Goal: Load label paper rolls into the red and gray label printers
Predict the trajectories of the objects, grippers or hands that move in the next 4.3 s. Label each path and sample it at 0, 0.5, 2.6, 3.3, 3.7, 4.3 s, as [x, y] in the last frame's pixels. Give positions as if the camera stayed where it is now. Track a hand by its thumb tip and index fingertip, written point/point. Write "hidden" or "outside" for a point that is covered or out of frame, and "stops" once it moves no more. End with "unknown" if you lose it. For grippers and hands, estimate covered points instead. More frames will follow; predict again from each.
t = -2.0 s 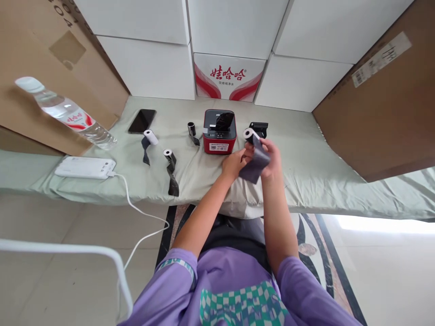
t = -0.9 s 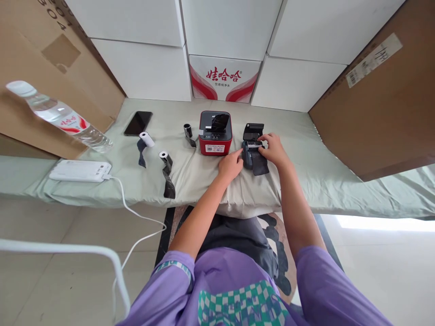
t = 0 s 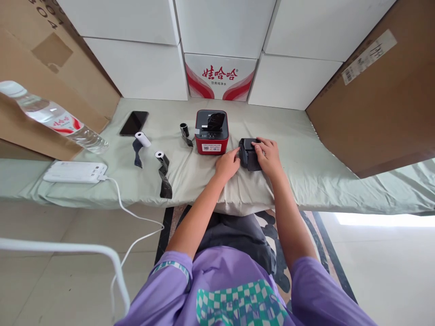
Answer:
small gray label printer: [249, 152] [247, 152] [241, 147] stops
left hand: [236, 158]/[240, 147] [237, 158]/[239, 148] [195, 132]/[195, 129] [198, 133]/[198, 132] stops
right hand: [256, 146]/[249, 145] [245, 145]/[245, 150] unknown

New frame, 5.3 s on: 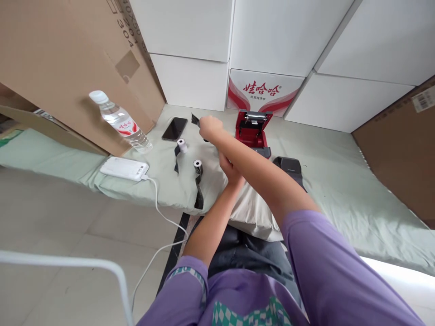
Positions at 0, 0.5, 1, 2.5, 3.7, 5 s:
black paper roll with white end: [220, 143] [206, 146] stops
black paper roll: hidden hidden [216, 128] [256, 128] [257, 130] [251, 133]
small black roll core: hidden hidden [210, 136] [229, 119] hidden hidden
right hand: [206, 132]/[201, 129] [198, 132]/[202, 128] [219, 132]/[215, 124] [255, 130]/[257, 123] [258, 132]/[258, 123] [267, 139]/[265, 131]

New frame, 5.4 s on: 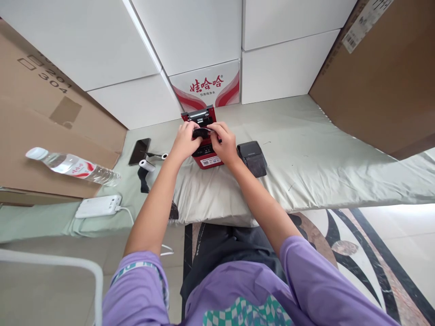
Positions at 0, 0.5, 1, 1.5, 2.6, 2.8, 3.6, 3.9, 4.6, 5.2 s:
black paper roll: [201, 133] [200, 130] [203, 131] [205, 139] [205, 132] [206, 133] [207, 139] stops
left hand: [200, 138]/[201, 132] [200, 137]/[201, 140] [201, 138]/[200, 138] [204, 142]/[205, 142] [202, 129]/[203, 118] [205, 133]/[206, 124] [207, 137]/[207, 137] [207, 142]/[203, 138] [206, 137]/[206, 136] [205, 130]/[206, 130]
right hand: [213, 131]/[205, 128] [221, 128]/[217, 122] [225, 127]/[224, 122] [295, 111]/[290, 100] [277, 127]/[279, 125] [277, 127]/[278, 126] [275, 129]/[276, 126] stops

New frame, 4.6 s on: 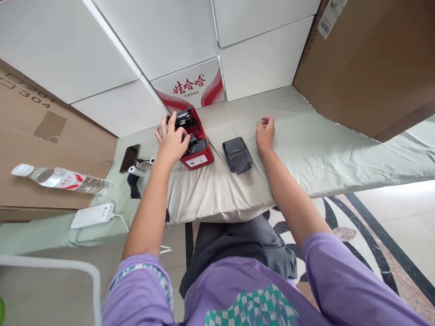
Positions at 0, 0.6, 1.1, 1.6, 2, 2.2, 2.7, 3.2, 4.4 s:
red label printer: [194, 146] [194, 146] [194, 147] [195, 146] [194, 146] [194, 146] [192, 146] [193, 145] [183, 145]
left hand: [190, 138]/[190, 137] [187, 131]/[188, 130] [186, 131]/[188, 132] [183, 133]/[187, 133] [187, 142]/[189, 139] [186, 142]/[189, 143] [177, 145]/[179, 139] [178, 147]/[185, 138] [155, 129]/[152, 124]
right hand: [260, 124]/[261, 120] [260, 124]/[261, 120] [260, 124]/[260, 120] [229, 121]/[227, 121] [198, 132]/[202, 132] [199, 131]/[202, 132] [198, 133]/[204, 134] [196, 134]/[200, 138] [189, 131]/[194, 125]

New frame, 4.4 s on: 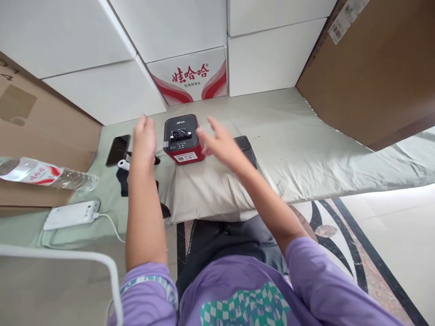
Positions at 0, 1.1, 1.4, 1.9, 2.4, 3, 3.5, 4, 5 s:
small gray label printer: [246, 150] [239, 154] [239, 154] [236, 153] [235, 153] [228, 155] stops
white paper roll with dark tail: hidden hidden hidden hidden [236, 146] [236, 146] [231, 111] [157, 155] [161, 166]
black and white paper roll with long tail: hidden [149, 182] [149, 182] [149, 182] [149, 182] [149, 182] [149, 182] [149, 182] [130, 187]
left hand: [154, 119]/[149, 113] [221, 166]/[230, 152] [222, 164]/[229, 151] stops
right hand: [196, 126]/[200, 119] [253, 129]/[252, 132] [252, 129]/[252, 131] [261, 125]/[260, 126] [246, 132]/[243, 132] [239, 148]/[238, 143] [228, 117]/[236, 106] [160, 158]/[153, 154] [129, 186]/[129, 185]

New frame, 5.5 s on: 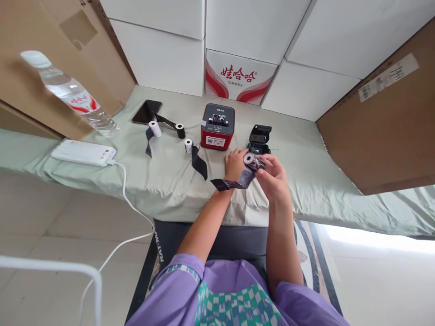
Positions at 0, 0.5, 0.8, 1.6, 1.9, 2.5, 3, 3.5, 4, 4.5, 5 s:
small gray label printer: [259, 145] [259, 145] [259, 145] [260, 152] stops
black and white paper roll with long tail: [253, 162] [261, 143] [259, 145] [258, 147] hidden hidden hidden hidden hidden hidden hidden
right hand: [257, 167]/[259, 158] [268, 148]/[266, 142] [266, 147]/[262, 142] [263, 138]/[264, 132] [269, 143]/[266, 132] [261, 157]/[260, 150] [261, 154]/[258, 156] [211, 135]/[204, 127] [205, 132]/[199, 128] [212, 117]/[208, 117] [227, 116]/[224, 119]

